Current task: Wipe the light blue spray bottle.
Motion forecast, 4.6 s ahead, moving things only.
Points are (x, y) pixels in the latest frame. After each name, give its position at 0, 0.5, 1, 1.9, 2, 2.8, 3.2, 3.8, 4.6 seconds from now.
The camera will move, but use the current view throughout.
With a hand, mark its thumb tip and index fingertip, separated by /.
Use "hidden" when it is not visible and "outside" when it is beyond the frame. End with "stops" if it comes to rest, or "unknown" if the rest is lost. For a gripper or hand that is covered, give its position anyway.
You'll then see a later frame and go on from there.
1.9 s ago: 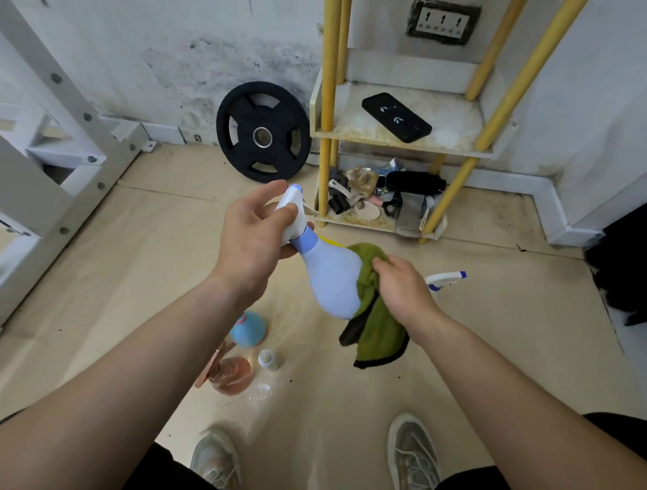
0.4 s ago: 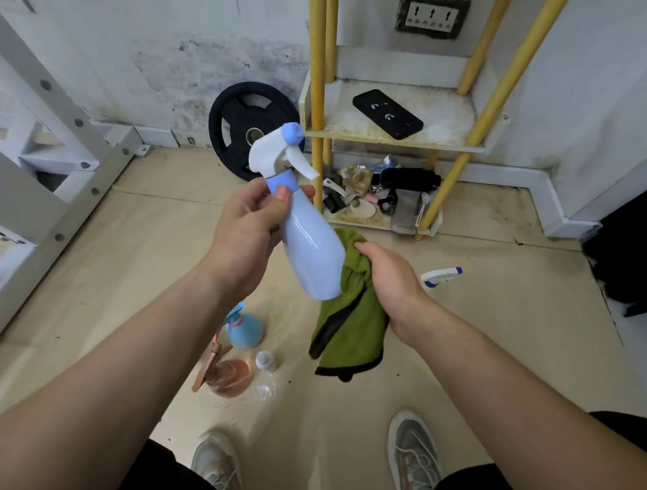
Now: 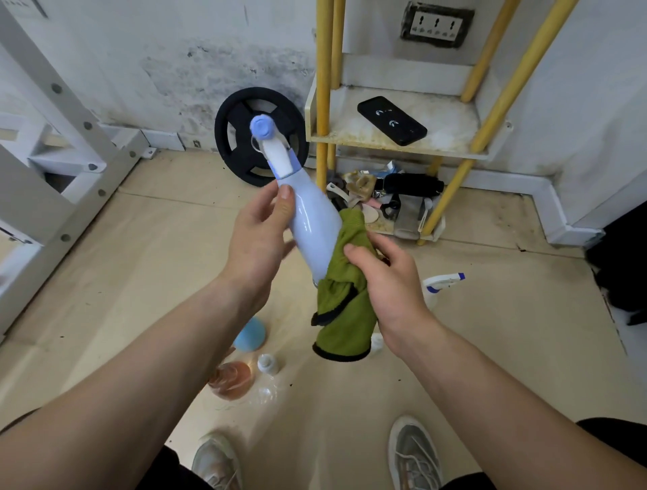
light blue spray bottle with white trigger: (309, 214) (313, 211) (331, 263) (328, 252) (326, 257) (328, 245) (338, 243) (327, 241) (304, 207)
green cloth with black trim: (345, 293) (347, 255) (367, 271) (369, 269) (359, 250) (368, 282) (368, 302) (368, 286) (330, 296)
left hand: (291, 185)/(304, 183) (294, 192)/(318, 196) (334, 221)/(356, 243) (339, 217)/(350, 237) (336, 220)/(351, 238) (305, 211)/(333, 212) (359, 233)/(347, 220) (343, 217)/(327, 214) (310, 182)/(289, 192)
right hand: (346, 247)/(342, 243) (342, 234)/(354, 219) (363, 211)/(374, 211) (356, 215)/(363, 219) (346, 225)/(356, 220) (355, 226)/(357, 229) (366, 220)/(359, 228) (360, 224)/(355, 230) (357, 237)/(342, 240)

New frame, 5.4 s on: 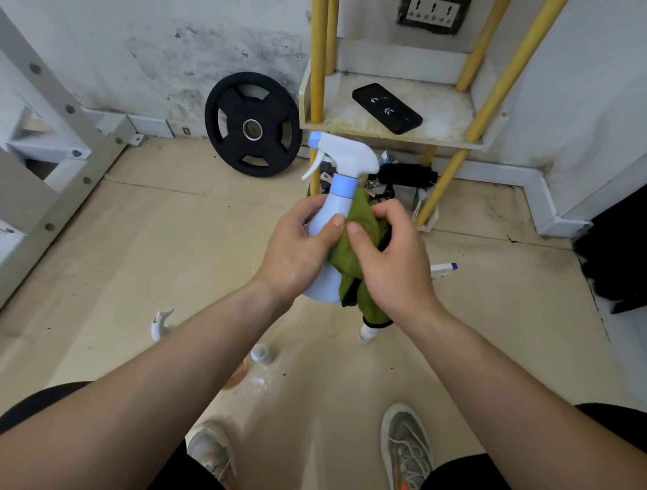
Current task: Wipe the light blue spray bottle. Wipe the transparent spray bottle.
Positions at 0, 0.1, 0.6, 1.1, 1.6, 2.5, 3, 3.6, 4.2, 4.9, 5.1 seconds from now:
light blue spray bottle with white trigger: (330, 217) (327, 217) (324, 231) (344, 213) (333, 215) (285, 275) (295, 308) (279, 311) (276, 320) stops
green cloth with black trim: (359, 258) (357, 260) (359, 259) (376, 263) (367, 252) (358, 357) (325, 358) (322, 361) (330, 347) (336, 316) (335, 313)
left hand: (344, 216)/(342, 201) (336, 217)/(335, 202) (341, 214)/(326, 205) (306, 212)/(329, 200) (362, 233)/(337, 183) (296, 283)/(274, 252) (294, 293)/(289, 310) (271, 308)/(273, 303) (283, 286)/(276, 268) (319, 241)/(319, 236) (314, 242)/(313, 241)
right hand: (351, 220)/(361, 224) (350, 221)/(359, 227) (353, 218)/(357, 221) (386, 201)/(382, 198) (360, 207)/(363, 203) (330, 304)/(331, 310) (319, 313)/(315, 315) (316, 325)/(315, 330) (331, 309)/(329, 313) (346, 285)/(341, 289) (346, 282)/(341, 285)

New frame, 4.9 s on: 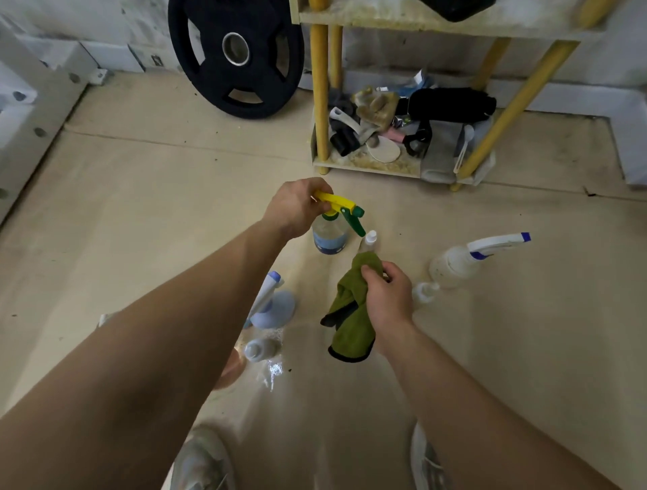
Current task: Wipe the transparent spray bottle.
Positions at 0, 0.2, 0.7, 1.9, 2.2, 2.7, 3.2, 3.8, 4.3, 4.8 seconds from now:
green cloth with black trim: (352, 310) (351, 307) (448, 250) (390, 228) (494, 266) (377, 230) (383, 269) (462, 310) (448, 322) (517, 330)
transparent spray bottle with yellow-green trigger and blue label: (330, 228) (322, 234) (299, 168) (307, 372) (333, 320) (317, 348) (344, 359) (340, 331) (361, 278) (420, 284)
left hand: (327, 204)/(328, 197) (320, 206)/(319, 205) (290, 67)/(281, 73) (359, 242)/(335, 242) (366, 245)/(354, 242) (350, 250)/(333, 229) (369, 258)/(309, 75) (380, 228)/(351, 149) (371, 179)/(370, 164) (427, 283)/(498, 235)
right hand: (366, 267)/(359, 273) (366, 264)/(359, 268) (486, 122)/(469, 119) (392, 212)/(380, 167) (487, 132)/(475, 112) (387, 242)/(362, 208) (386, 260)/(331, 247) (499, 178)/(469, 171) (496, 158)/(452, 138) (543, 138)/(482, 171)

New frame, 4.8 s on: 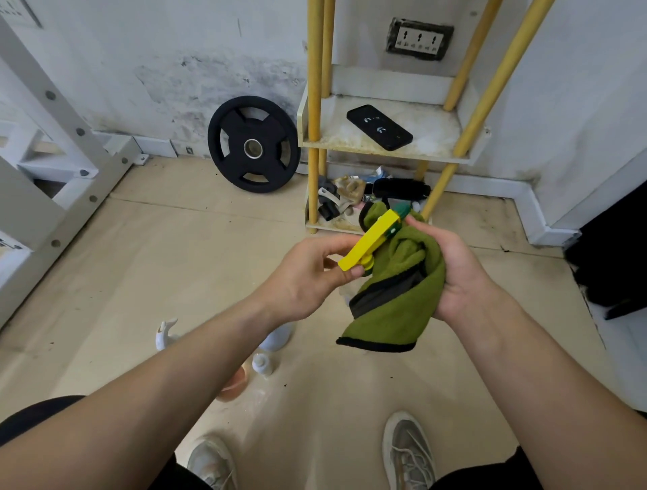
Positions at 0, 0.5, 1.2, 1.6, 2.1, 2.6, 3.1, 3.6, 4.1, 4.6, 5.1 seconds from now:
green cloth with black trim: (398, 288) (382, 250) (374, 277) (377, 292) (375, 289) (371, 307) (388, 265) (388, 262) (380, 321) (329, 250) (383, 331)
transparent spray bottle with yellow-green trigger and blue label: (359, 268) (335, 280) (321, 280) (316, 279) (333, 263) (332, 271) (344, 293) (339, 297) (327, 271) (306, 256) (324, 270)
left hand: (361, 266)/(378, 245) (356, 253)/(354, 238) (348, 255)/(337, 244) (342, 258)/(334, 247) (320, 220)/(330, 213) (324, 228)/(333, 224) (352, 249)/(367, 247) (344, 252)/(353, 249) (305, 208)/(319, 213) (300, 207)/(307, 216) (296, 200)/(309, 207)
right hand: (399, 217)/(379, 227) (389, 198)/(385, 203) (358, 238)/(354, 233) (348, 260)/(343, 256) (366, 230)/(362, 220) (371, 239)/(357, 238) (402, 205)/(379, 204) (397, 206)/(382, 224) (368, 254)/(373, 285) (322, 281)/(332, 247) (365, 264)/(353, 276)

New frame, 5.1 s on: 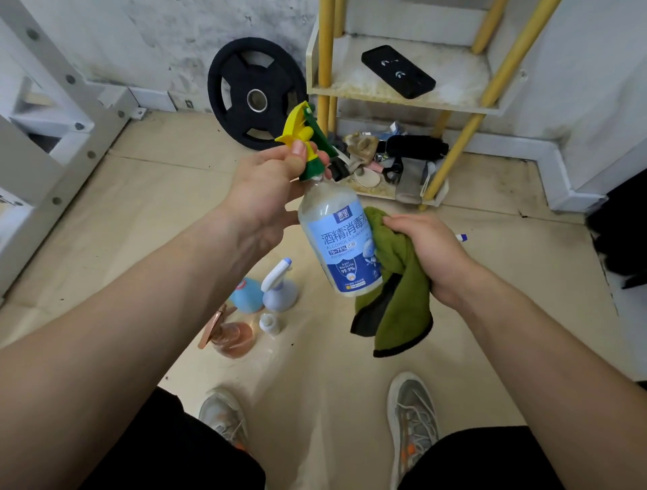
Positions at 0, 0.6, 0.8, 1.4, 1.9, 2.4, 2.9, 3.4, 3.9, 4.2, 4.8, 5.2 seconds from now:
green cloth with black trim: (398, 291) (378, 295) (384, 298) (378, 296) (388, 263) (362, 181) (391, 241) (388, 278) (396, 286) (396, 253) (396, 278) (353, 200)
transparent spray bottle with yellow-green trigger and blue label: (337, 224) (340, 203) (358, 187) (343, 186) (331, 186) (342, 220) (352, 234) (348, 224) (347, 223) (345, 221) (348, 234) (329, 233)
left hand: (307, 144)/(321, 152) (294, 135)/(310, 134) (315, 131)/(332, 122) (308, 117)/(330, 119) (303, 105)/(314, 117) (325, 149)/(338, 156) (342, 169)/(349, 172) (350, 162)/(345, 154) (361, 166)/(369, 174) (346, 168)/(362, 169) (344, 179)/(356, 183) (329, 178)/(339, 184)
right hand: (381, 219)/(368, 232) (386, 228)/(363, 233) (405, 208)/(369, 224) (398, 203)/(362, 215) (402, 180)/(371, 193) (359, 166)/(352, 151) (375, 181)/(363, 181) (355, 235)/(355, 210) (372, 227)/(361, 213) (392, 167)/(378, 202) (384, 183)/(372, 217) (351, 224)/(357, 199)

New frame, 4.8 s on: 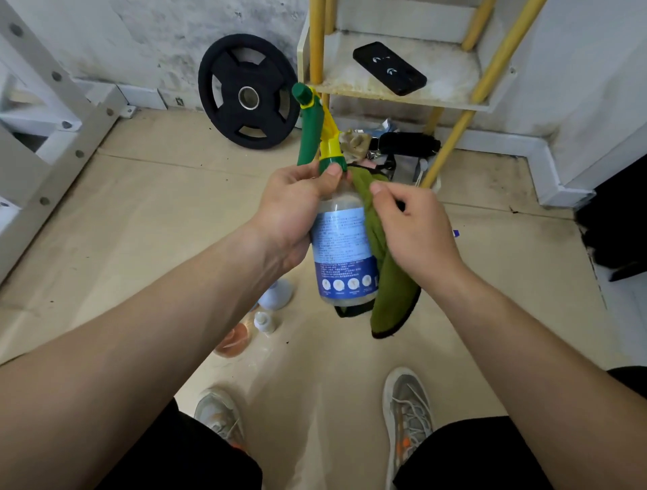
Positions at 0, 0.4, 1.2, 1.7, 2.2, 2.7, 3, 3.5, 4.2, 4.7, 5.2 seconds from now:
green cloth with black trim: (389, 273) (346, 196) (362, 303) (374, 297) (345, 176) (388, 273) (374, 299) (390, 292) (390, 307) (395, 297) (329, 209)
transparent spray bottle with yellow-green trigger and blue label: (341, 230) (322, 229) (331, 207) (331, 202) (321, 228) (336, 233) (329, 236) (337, 236) (338, 218) (336, 227) (310, 214)
left hand: (336, 175)/(348, 179) (321, 174)/(331, 180) (308, 144)/(305, 153) (321, 131)/(319, 150) (321, 149)/(319, 168) (340, 170)/(323, 179) (331, 174)/(315, 178) (340, 176)/(315, 178) (323, 153)/(340, 158) (328, 158)/(324, 172) (309, 166)/(309, 181)
right hand: (376, 178)/(365, 213) (343, 220)/(349, 195) (371, 215)/(351, 236) (381, 219)/(360, 238) (352, 190)/(348, 163) (361, 200)/(367, 226) (364, 224)/(365, 249) (368, 211)/(368, 242) (371, 242)/(350, 264) (378, 230)/(378, 248) (348, 263)/(334, 225)

